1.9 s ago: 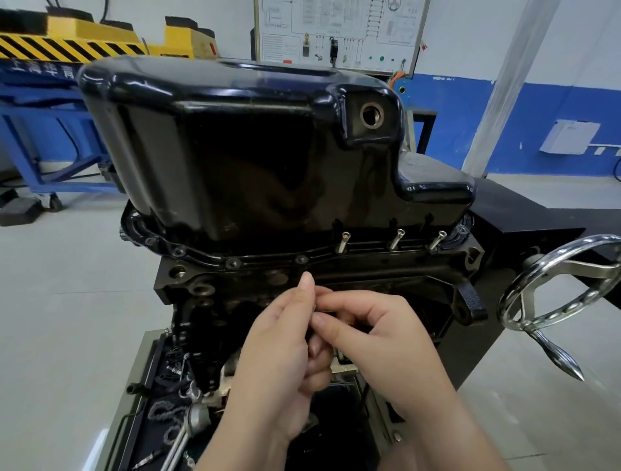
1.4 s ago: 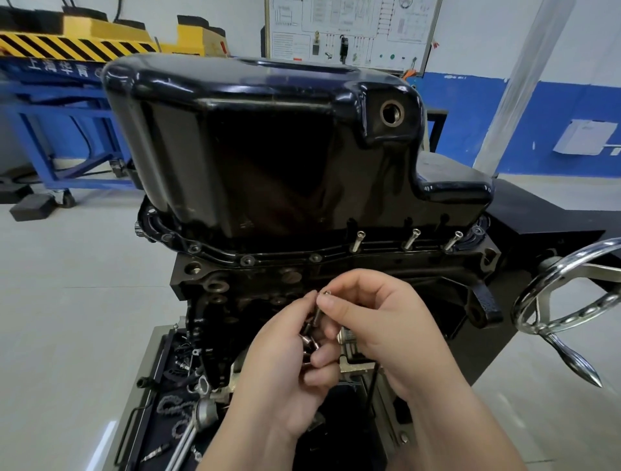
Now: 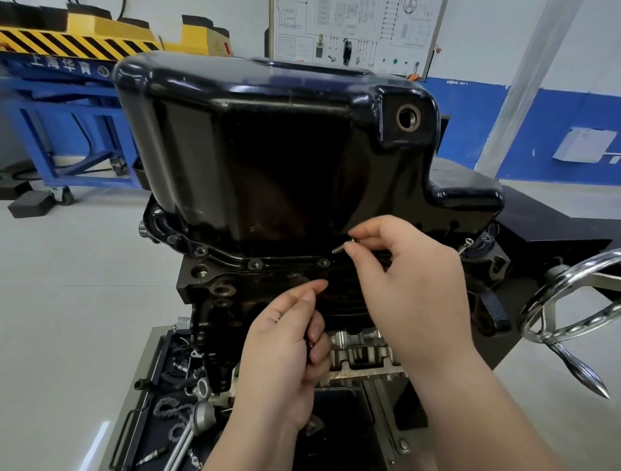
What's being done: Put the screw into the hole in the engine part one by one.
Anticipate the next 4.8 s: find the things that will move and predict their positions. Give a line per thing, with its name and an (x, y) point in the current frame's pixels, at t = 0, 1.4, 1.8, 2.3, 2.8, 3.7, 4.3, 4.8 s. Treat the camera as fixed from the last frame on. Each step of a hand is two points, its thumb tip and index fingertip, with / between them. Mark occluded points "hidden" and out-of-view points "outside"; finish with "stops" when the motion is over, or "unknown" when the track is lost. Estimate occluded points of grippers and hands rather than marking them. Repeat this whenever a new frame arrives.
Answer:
silver socket-head screw: (342, 248) (333, 246) (325, 245) (327, 247) (329, 249) hidden hidden hidden
handful of silver screws: (308, 344) (244, 298) (264, 294) (308, 290) (298, 286) stops
left hand: (311, 293)/(328, 283) (267, 268)/(286, 246) (289, 268)/(311, 238) (320, 270)/(349, 236) (314, 266)/(345, 236) (316, 268)/(346, 240) (312, 267)/(340, 237) (313, 265)/(342, 234)
right hand: (349, 242)/(346, 231) (327, 247)/(327, 243) (319, 249)/(320, 245) (324, 252)/(318, 259) (321, 249)/(320, 260) stops

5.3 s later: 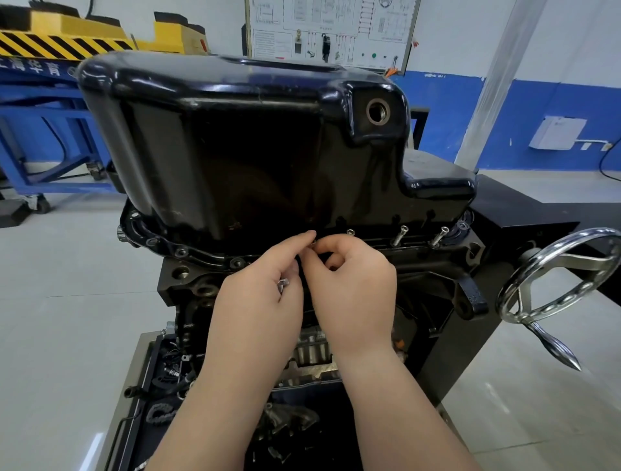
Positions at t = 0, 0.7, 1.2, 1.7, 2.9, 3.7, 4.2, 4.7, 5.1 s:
silver socket-head screw: hidden hidden hidden hidden hidden hidden (250, 319) (236, 255) (242, 257)
handful of silver screws: (281, 285) (282, 283) (282, 280) (282, 280) (280, 282) (266, 347) (265, 352) (225, 342) (142, 290)
left hand: (298, 263)/(324, 230) (295, 260)/(323, 229) (296, 260)/(323, 230) (297, 259)/(325, 228) (297, 259)/(325, 227) (251, 284)/(288, 302) (257, 287)/(288, 309) (230, 280)/(260, 296) (180, 240)/(221, 282)
right hand: (300, 242)/(303, 254) (302, 242)/(303, 250) (301, 242)/(304, 250) (300, 243)/(307, 251) (304, 245)/(299, 254) (267, 345)/(261, 322) (257, 320)/(240, 312) (241, 246)/(238, 251) (247, 246)/(259, 256)

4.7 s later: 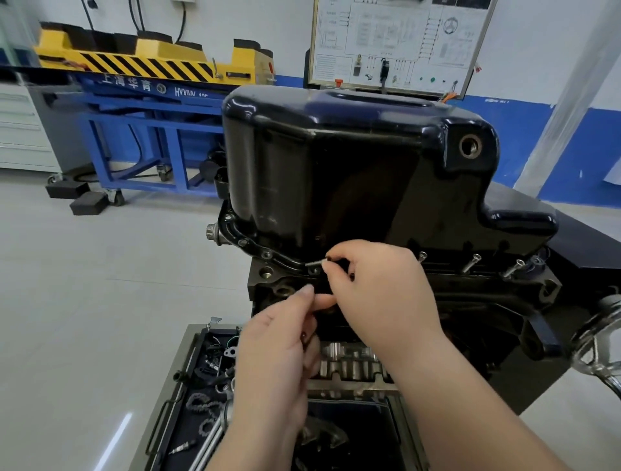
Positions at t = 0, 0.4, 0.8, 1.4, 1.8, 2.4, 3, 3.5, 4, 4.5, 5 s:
handful of silver screws: (304, 339) (245, 283) (262, 284) (272, 283) (281, 285) (281, 287) (281, 290) (274, 281) (277, 283) (301, 265) (316, 269)
left hand: (312, 283)/(338, 302) (282, 243)/(306, 284) (278, 268)/(306, 258) (285, 266)/(317, 246) (290, 272)/(329, 250) (289, 274)/(332, 249) (289, 277)/(323, 245) (285, 268)/(329, 252) (282, 274)/(326, 251) (316, 245)/(298, 254) (314, 248)/(306, 254)
right hand: (322, 254)/(317, 259) (327, 255)/(335, 265) (322, 257)/(330, 263) (313, 260)/(309, 265) (308, 260)/(303, 268) (312, 256)/(306, 267) (311, 253)/(311, 266) (311, 256)/(304, 267) (310, 255)/(302, 265) (315, 253)/(312, 271) (312, 272)/(308, 267)

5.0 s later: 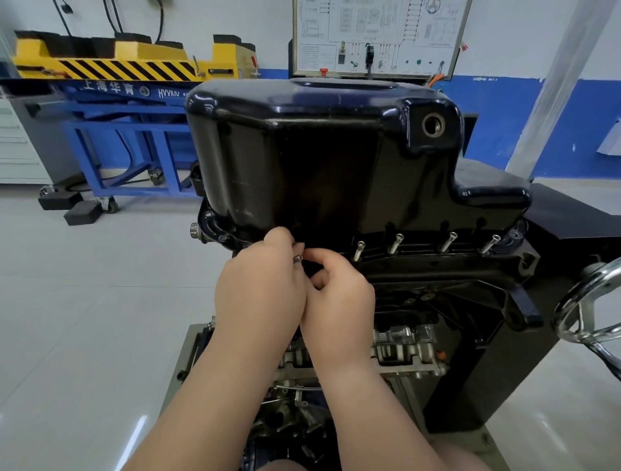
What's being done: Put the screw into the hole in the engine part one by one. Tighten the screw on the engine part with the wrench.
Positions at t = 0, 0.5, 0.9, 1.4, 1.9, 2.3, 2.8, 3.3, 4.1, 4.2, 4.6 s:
handful of silver screws: (296, 259) (283, 257) (291, 254) (283, 255) (281, 259) (283, 266) (287, 264) (289, 264) (292, 265) (290, 265) (290, 300)
black L-shaped hex wrench: hidden hidden hidden hidden hidden hidden (341, 368) (341, 372) (334, 376) (335, 374) (345, 346)
left hand: (292, 238)/(285, 246) (294, 236)/(287, 246) (295, 234)/(287, 244) (295, 238)/(288, 249) (307, 240)/(293, 251) (298, 246)/(290, 249) (294, 247)/(292, 253) (295, 247)/(293, 256) (295, 247)/(290, 255) (293, 249)/(291, 254) (317, 283)/(332, 291)
right hand: (292, 262)/(288, 258) (295, 249)/(290, 274) (297, 250)/(290, 260) (294, 248)/(289, 277) (297, 258)/(283, 272) (316, 271)/(310, 246) (329, 280)/(314, 270) (325, 285)/(309, 275) (324, 293)/(313, 286) (331, 296)/(320, 282) (369, 269)/(358, 260)

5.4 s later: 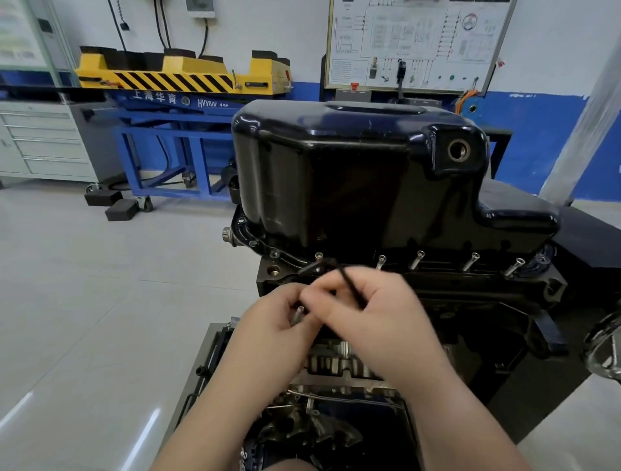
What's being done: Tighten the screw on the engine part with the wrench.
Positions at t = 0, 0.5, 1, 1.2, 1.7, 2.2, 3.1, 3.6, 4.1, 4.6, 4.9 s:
silver socket-head screw: (298, 314) (292, 290) (261, 255) (261, 238) (267, 239) (272, 239) stops
black L-shaped hex wrench: (354, 291) (351, 296) (335, 306) (344, 318) (347, 325) (349, 334) (358, 343) (357, 347) (360, 349) (350, 314) (266, 255)
left hand: (317, 307)/(331, 299) (287, 294)/(293, 289) (266, 249)/(264, 254) (266, 232)/(264, 238) (273, 237)/(274, 240) (280, 236)/(274, 250) (285, 247)/(275, 251) (279, 241)/(268, 251) (276, 244)/(271, 251) (280, 244)/(274, 253) (256, 259)/(274, 263)
right hand: (302, 293)/(303, 300) (300, 287)/(292, 289) (293, 296)/(291, 289) (302, 311)/(299, 308) (305, 320)/(302, 318) (308, 334)/(303, 339) (312, 347)/(308, 350) (313, 353)/(309, 356) (318, 355)/(312, 359) (310, 310)/(300, 313) (273, 247)/(252, 224)

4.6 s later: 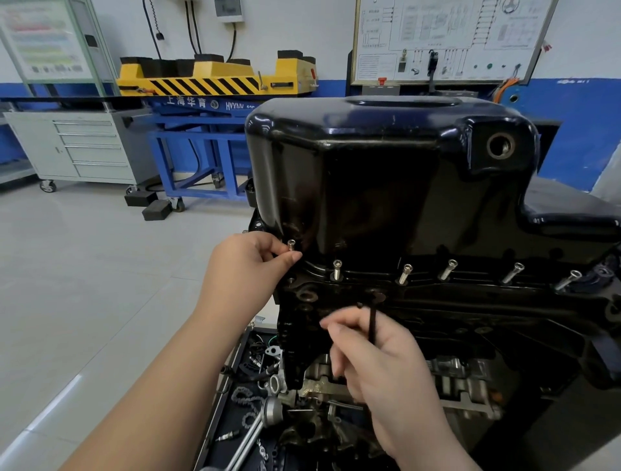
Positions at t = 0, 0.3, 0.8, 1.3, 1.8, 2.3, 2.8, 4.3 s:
black L-shaped hex wrench: (372, 330) (281, 263) (300, 266) (312, 264) (312, 268) stops
left hand: (299, 250)/(292, 260) (273, 265)/(290, 271) (296, 256)/(291, 258) (296, 252)/(290, 256) (302, 251)/(289, 255) (300, 251)/(290, 254) (301, 251)/(286, 254) (294, 248)/(288, 256)
right hand: (328, 324)/(316, 328) (288, 255)/(267, 230) (306, 269)/(286, 250) (313, 266)/(276, 228) (313, 269)/(279, 227) (310, 271)/(274, 235) (311, 270)/(279, 230) (316, 268)/(278, 233)

